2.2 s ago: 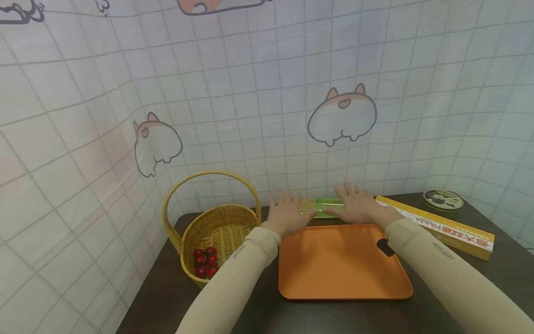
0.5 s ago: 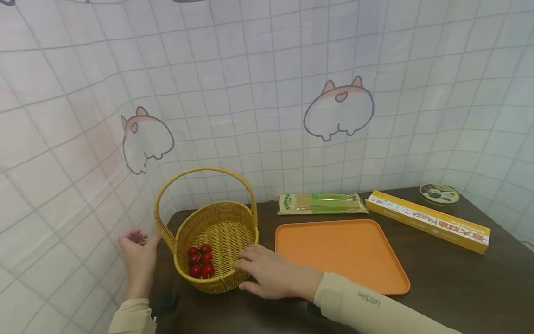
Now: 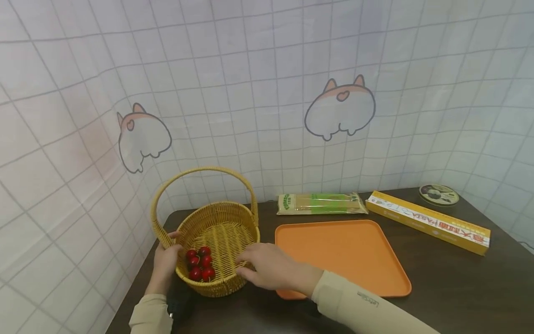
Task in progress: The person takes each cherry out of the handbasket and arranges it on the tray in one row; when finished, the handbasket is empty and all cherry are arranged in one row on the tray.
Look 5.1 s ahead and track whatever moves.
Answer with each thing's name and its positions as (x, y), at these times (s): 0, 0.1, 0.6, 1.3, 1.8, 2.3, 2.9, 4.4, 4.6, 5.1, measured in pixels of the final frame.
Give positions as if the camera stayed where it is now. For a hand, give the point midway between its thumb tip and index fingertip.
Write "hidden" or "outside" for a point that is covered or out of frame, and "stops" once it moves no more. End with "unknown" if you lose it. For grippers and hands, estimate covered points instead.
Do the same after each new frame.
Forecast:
red cherry: (208, 275) (208, 275) (207, 275) (206, 276) (209, 277) (208, 264) (233, 252) (284, 239) stops
right hand: (235, 266) (231, 265) (205, 266) (207, 269) (213, 272) (207, 259) (228, 251) (280, 234) stops

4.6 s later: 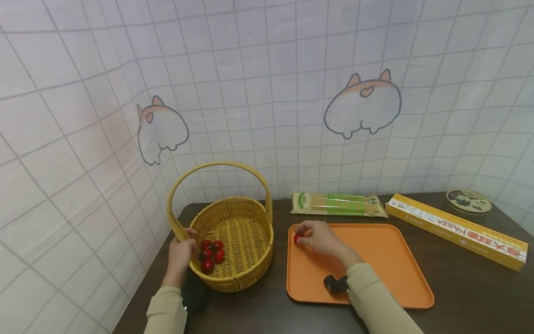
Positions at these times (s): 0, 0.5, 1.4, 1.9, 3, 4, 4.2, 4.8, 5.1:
red cherry: (219, 256) (219, 256) (219, 256) (219, 256) (219, 256) (219, 259) (220, 261) (221, 270) (222, 272)
right hand: (294, 233) (293, 234) (285, 220) (248, 240) (226, 249) (223, 256) (224, 257) (222, 267) (223, 268)

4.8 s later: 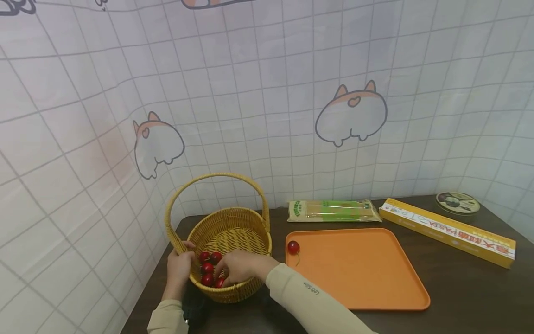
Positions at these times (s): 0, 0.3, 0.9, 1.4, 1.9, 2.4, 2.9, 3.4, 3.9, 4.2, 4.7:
red cherry: (219, 282) (220, 284) (220, 285) (220, 276) (238, 248) (269, 251) (292, 239) (308, 236) (312, 242) (311, 244) (308, 246)
right hand: (221, 279) (222, 279) (220, 283) (216, 274) (235, 244) (265, 246) (290, 235) (305, 231) (308, 237) (306, 240) (303, 242)

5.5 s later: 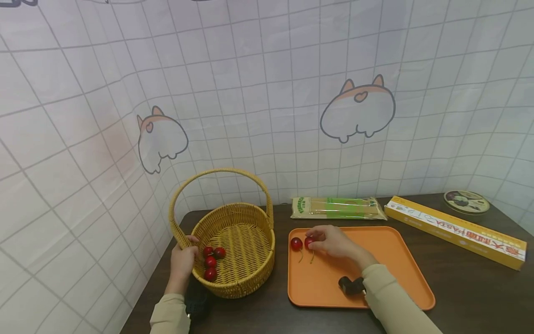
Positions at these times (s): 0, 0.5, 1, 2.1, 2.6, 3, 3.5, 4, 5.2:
red cherry: (210, 275) (210, 275) (210, 275) (210, 275) (216, 275) (221, 279) (234, 264) (253, 252) (317, 229)
right hand: (306, 238) (304, 228) (263, 245) (215, 268) (218, 273) (223, 274) (231, 261) (249, 249) (312, 228)

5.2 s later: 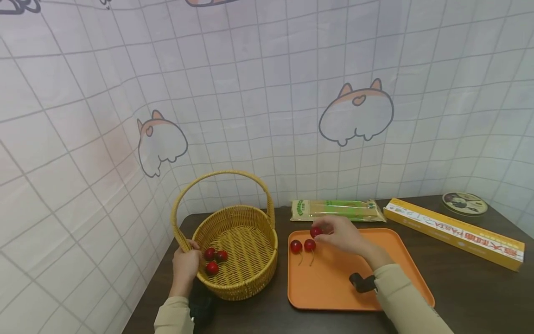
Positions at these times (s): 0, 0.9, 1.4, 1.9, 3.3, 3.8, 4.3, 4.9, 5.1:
red cherry: (316, 232) (324, 245) stops
red cherry: (222, 256) (222, 256) (222, 256) (222, 256) (222, 256) (221, 257) (226, 262) (232, 259) (234, 258)
right hand: (311, 231) (319, 243) (318, 241) (315, 227) (223, 254) (222, 255) (225, 261) (228, 258) (229, 257)

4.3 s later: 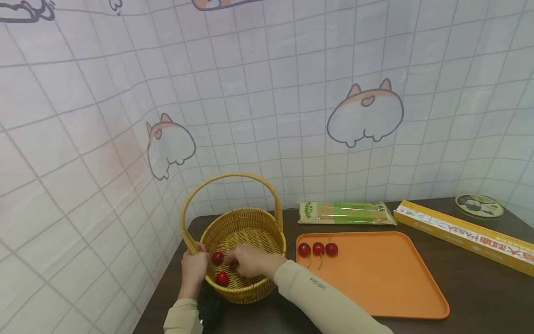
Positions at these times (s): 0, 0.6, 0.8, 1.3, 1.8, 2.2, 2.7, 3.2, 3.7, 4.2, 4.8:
red cherry: (234, 264) (240, 262) (242, 261) (254, 247) (284, 240) (313, 237) (340, 231) (350, 239) (349, 247) (346, 249) (345, 250)
right hand: (233, 263) (236, 261) (237, 260) (250, 247) (278, 239) (307, 236) (333, 228) (343, 236) (341, 243) stops

